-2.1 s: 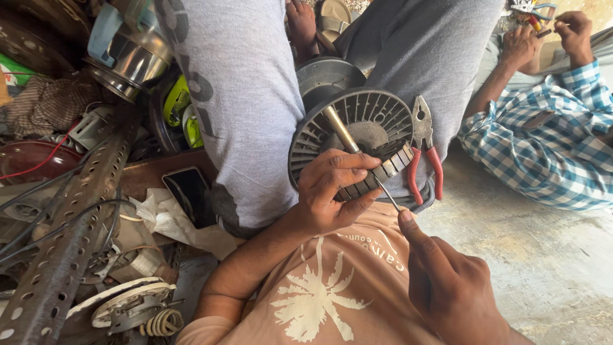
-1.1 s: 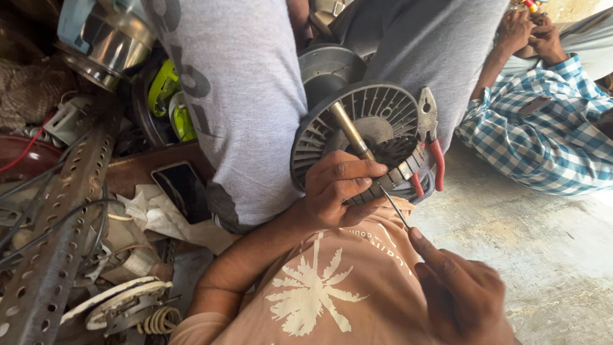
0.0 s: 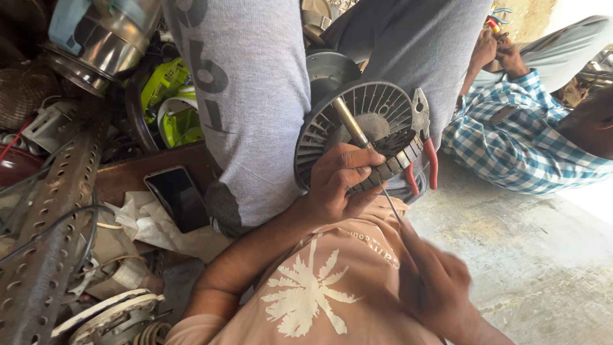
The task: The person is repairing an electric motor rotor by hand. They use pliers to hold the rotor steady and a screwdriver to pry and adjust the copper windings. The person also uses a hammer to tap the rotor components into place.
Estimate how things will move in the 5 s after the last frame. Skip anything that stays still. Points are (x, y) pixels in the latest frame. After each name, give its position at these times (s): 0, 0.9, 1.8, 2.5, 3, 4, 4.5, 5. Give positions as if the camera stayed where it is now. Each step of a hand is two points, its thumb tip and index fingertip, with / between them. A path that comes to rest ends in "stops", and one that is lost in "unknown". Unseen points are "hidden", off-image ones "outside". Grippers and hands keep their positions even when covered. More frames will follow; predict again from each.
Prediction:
slotted motor rotor with shaft: (386, 166) (394, 158) (407, 167) (410, 174) (409, 168) (407, 161) (409, 158) (406, 161)
blue-handled screwdriver: (397, 213) (413, 204) (458, 201) (416, 194) (411, 195) (401, 192) (392, 206) (391, 191)
left hand: (387, 186)/(362, 178) (398, 180)/(376, 172) (407, 193)/(389, 169) (408, 182)/(405, 165) (405, 183)/(400, 166) (406, 177)/(395, 168) (404, 176)/(391, 168) (401, 179)/(387, 167)
right hand: (410, 256)/(412, 224) (425, 230)/(427, 203) (456, 215)/(453, 190) (425, 217)/(429, 196) (420, 219)/(424, 197) (406, 226)/(411, 194) (388, 229)/(399, 196) (393, 219)/(401, 191)

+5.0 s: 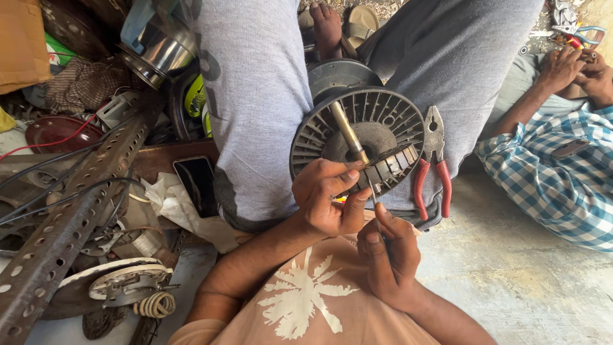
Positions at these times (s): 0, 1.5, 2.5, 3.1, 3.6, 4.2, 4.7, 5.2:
slotted motor rotor with shaft: (377, 170) (375, 174) (368, 171) (368, 170) (371, 168) (377, 169) (375, 169) (366, 174)
blue-handled screwdriver: (375, 206) (377, 190) (400, 225) (404, 223) (394, 208) (394, 194) (396, 200) (384, 200)
left hand: (370, 188)/(356, 173) (358, 192)/(350, 177) (363, 200)/(348, 178) (373, 200)/(356, 168) (377, 192)/(359, 170) (376, 193)/(360, 171) (374, 191)/(362, 171) (369, 190)/(351, 173)
right hand: (374, 237)/(384, 207) (387, 221)/(390, 197) (399, 253)/(406, 230) (400, 240)/(410, 214) (391, 229)/(398, 202) (399, 205)/(403, 193) (402, 232)/(403, 208) (395, 256)/(391, 219)

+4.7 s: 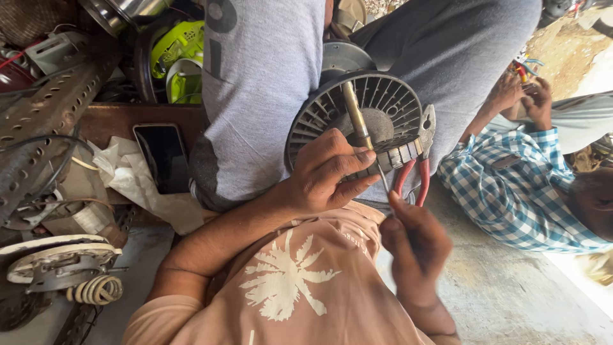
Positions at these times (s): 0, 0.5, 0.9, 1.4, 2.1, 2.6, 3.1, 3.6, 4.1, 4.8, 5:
slotted motor rotor with shaft: (383, 158) (376, 162) (369, 160) (368, 166) (376, 157) (378, 153) (371, 150) (388, 141) (389, 143) (383, 142) (382, 147)
blue-handled screwdriver: (388, 192) (384, 189) (375, 189) (404, 189) (446, 189) (388, 198) (407, 210) (391, 197) (390, 195) (391, 192) (386, 198)
left hand: (378, 179)/(372, 158) (375, 178)/(363, 159) (369, 174)/(359, 156) (370, 174)/(356, 160) (380, 178)/(360, 153) (379, 175)/(367, 146) (372, 171)/(360, 145) (376, 179)/(383, 142) (376, 170)/(383, 139) (380, 173)/(373, 142) (378, 178)/(372, 146)
right hand: (390, 222)/(393, 199) (388, 244)/(390, 209) (383, 245)/(382, 206) (414, 243)/(429, 213) (449, 217)/(459, 202) (390, 220)/(394, 196) (399, 219)/(410, 198) (391, 215)/(400, 196) (388, 210)/(400, 196) (390, 222)/(396, 199) (386, 226)/(394, 204)

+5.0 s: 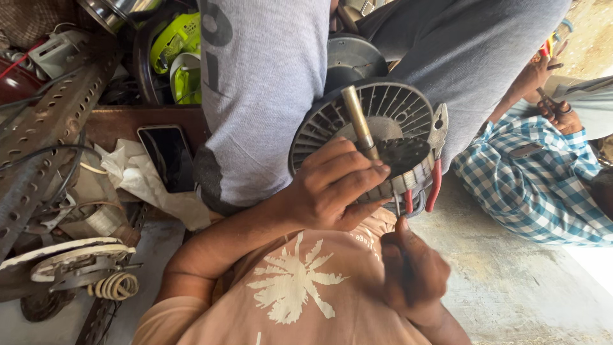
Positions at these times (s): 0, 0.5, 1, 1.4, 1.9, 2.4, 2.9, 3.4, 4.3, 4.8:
slotted motor rotor with shaft: (395, 171) (393, 172) (396, 172) (394, 173) (394, 173) (393, 182) (392, 183) (408, 201) (417, 184) (435, 179)
blue-handled screwdriver: (398, 213) (411, 230) (402, 218) (396, 214) (391, 211) (382, 208) (373, 197) (476, 215) (547, 220) (541, 204)
left hand: (390, 202)/(385, 170) (389, 200)/(381, 172) (385, 195)/(392, 166) (389, 192)/(392, 164) (396, 196)/(393, 166) (393, 199)/(394, 177) (391, 201)/(391, 181) (407, 237)/(425, 207) (436, 183)/(406, 159) (465, 164)/(434, 145)
right hand: (398, 241)/(407, 220) (408, 250)/(417, 228) (398, 239)/(408, 219) (397, 235)/(402, 215) (391, 228)/(399, 211) (374, 213)/(388, 198) (371, 205)/(382, 197) (471, 233)/(489, 230) (567, 236)/(533, 219) (563, 217)/(542, 195)

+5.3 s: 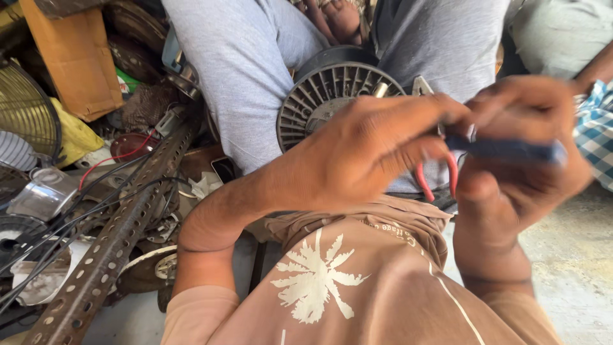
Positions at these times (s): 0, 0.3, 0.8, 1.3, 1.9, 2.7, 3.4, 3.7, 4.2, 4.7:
blue-handled screwdriver: (484, 148) (461, 128) (424, 125) (420, 135) (421, 122) (439, 160) (422, 135) (376, 106) (438, 140) (387, 129)
red-handled pliers: (433, 153) (433, 153) (433, 127) (432, 126) (430, 124) (514, 219) (562, 210) (570, 194) (555, 183) (540, 180)
left hand: (455, 161)/(459, 122) (416, 167)/(446, 134) (413, 152)/(428, 130) (420, 161)/(426, 141) (416, 153)/(423, 137) (446, 181)/(451, 158) (417, 159)/(428, 137) (372, 139)/(392, 120) (433, 161)/(440, 139) (397, 162)/(399, 149)
right hand: (481, 174)/(516, 117) (411, 176)/(445, 124) (416, 169)/(449, 105) (418, 167)/(450, 105) (415, 166)/(447, 104) (513, 266)/(555, 188) (530, 258)/(607, 168) (523, 258)/(581, 157) (515, 249)/(554, 144) (504, 241)/(543, 144)

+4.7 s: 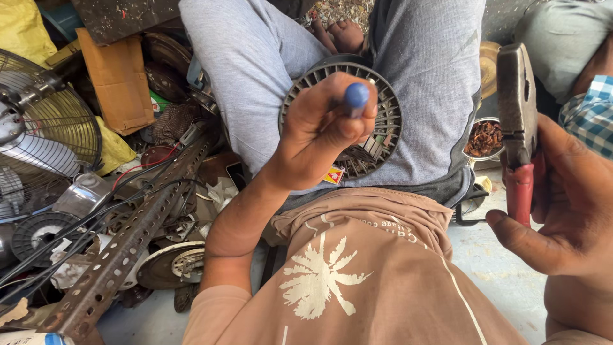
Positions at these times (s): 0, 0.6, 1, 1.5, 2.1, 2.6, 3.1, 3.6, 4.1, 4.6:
blue-handled screwdriver: (352, 100) (389, 111) (397, 114) (444, 178) (478, 197) (479, 180) (470, 172) (469, 166) (422, 154) (309, 150)
red-handled pliers: (519, 156) (514, 148) (519, 147) (516, 150) (554, 163) outside (570, 215) outside outside (510, 155)
left hand: (361, 126)/(367, 120) (387, 133)/(399, 113) (390, 137)/(404, 115) (426, 171)/(448, 160) (453, 176)/(455, 173) (449, 162)/(457, 155) (440, 168)/(448, 152) (439, 167)/(448, 144) (397, 163)/(402, 139) (324, 156)/(334, 147)
right hand: (491, 220)/(519, 121) (487, 211)/(508, 115) (488, 211)/(512, 113) (490, 212)/(510, 122) (515, 222)/(541, 150) (541, 238)/outside (491, 238)/(520, 240) (513, 243)/(574, 185) (532, 239)/(604, 146) (468, 204)/(500, 134)

